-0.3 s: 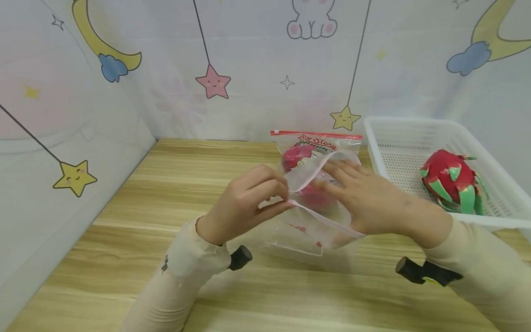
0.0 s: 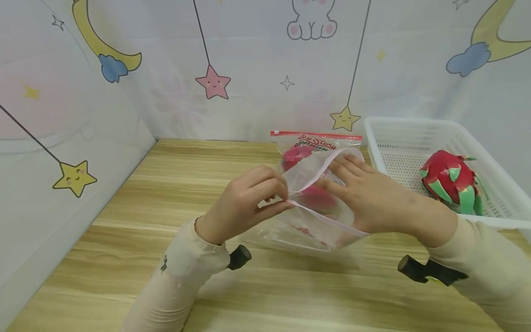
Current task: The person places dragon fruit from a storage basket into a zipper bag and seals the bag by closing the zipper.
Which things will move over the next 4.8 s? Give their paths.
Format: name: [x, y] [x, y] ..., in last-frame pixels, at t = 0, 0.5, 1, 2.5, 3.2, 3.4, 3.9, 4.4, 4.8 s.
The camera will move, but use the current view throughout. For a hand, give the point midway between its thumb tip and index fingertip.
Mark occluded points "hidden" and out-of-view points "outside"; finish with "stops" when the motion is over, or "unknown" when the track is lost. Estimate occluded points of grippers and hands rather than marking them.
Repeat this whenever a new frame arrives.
clear bag with pink zipper: [315, 218] [313, 225] stops
right hand: [316, 210] [313, 210] [311, 208] [334, 188] [346, 175] [350, 174] [357, 168] [376, 155] [394, 154]

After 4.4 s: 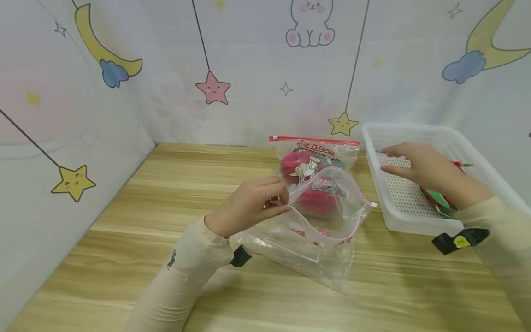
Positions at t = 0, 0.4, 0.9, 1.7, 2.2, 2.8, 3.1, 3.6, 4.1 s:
red dragon fruit with green leaves: [444, 196] [444, 196] [444, 196] [446, 183] [444, 180] [442, 181] [441, 181] [442, 170] [442, 154]
right hand: [374, 161] [391, 159] [414, 164] [439, 178] [436, 174] [435, 177] [434, 178] [437, 169] [438, 155]

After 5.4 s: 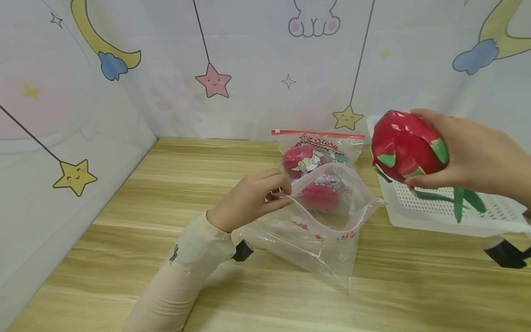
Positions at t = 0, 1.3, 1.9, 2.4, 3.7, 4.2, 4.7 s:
clear bag with pink zipper: [316, 227] [312, 234] [309, 237] [305, 239] [301, 240] [299, 240] [297, 240]
red dragon fruit with green leaves: [409, 148] [347, 178] [334, 187] [330, 193] [322, 196] [317, 200] [306, 207]
left hand: [285, 199] [289, 193] [289, 191] [288, 187] [283, 182] stops
right hand: [402, 151] [343, 183] [327, 190] [323, 193] [315, 193] [306, 195] [296, 197]

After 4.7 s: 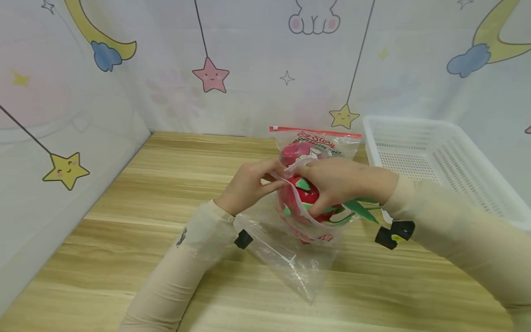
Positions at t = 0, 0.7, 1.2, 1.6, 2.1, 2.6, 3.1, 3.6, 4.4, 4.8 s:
red dragon fruit with green leaves: [304, 205] [296, 212] [292, 215] stops
left hand: [282, 181] [278, 184] [273, 184] [273, 185] [272, 184] [271, 183] [271, 183] stops
right hand: [294, 194] [285, 207] [284, 214] [286, 213] [290, 206] [296, 202] [314, 191] [336, 188] [346, 222] [339, 229]

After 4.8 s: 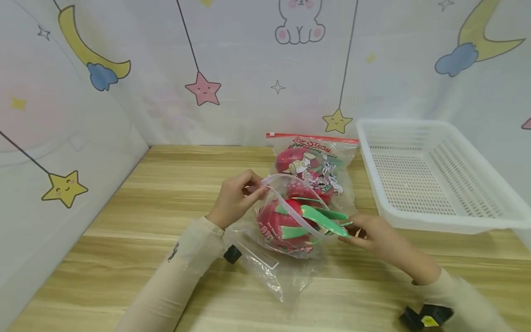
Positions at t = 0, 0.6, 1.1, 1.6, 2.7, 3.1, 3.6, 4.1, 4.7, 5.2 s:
clear bag with pink zipper: [285, 241] [288, 236] [292, 229] [300, 218] [306, 201] [302, 202] [302, 201] [302, 200] [304, 200] [303, 205]
red dragon fruit with green leaves: [287, 223] [288, 225] [290, 227] [296, 227] [308, 225] [304, 230] stops
left hand: [261, 188] [256, 185] [252, 182] [243, 177] [226, 159] [232, 156] [237, 151] [240, 150] [287, 156] [342, 167]
right hand: [335, 234] [341, 224] [350, 211] [360, 194] [384, 155] [374, 165] [372, 163] [364, 160] [361, 162] [355, 161]

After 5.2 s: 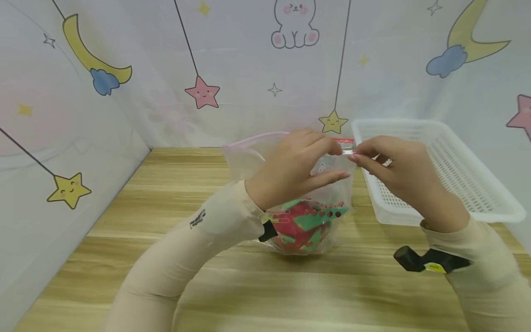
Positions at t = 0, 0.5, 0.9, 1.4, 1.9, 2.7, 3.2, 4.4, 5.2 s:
left hand: [335, 164] [338, 157] [341, 163] [335, 162] [324, 167] [326, 166] [318, 165] [304, 167] [303, 169]
right hand: [347, 159] [346, 160] [347, 160] [343, 163] [348, 163] [347, 169] [354, 167] [363, 168] [365, 169]

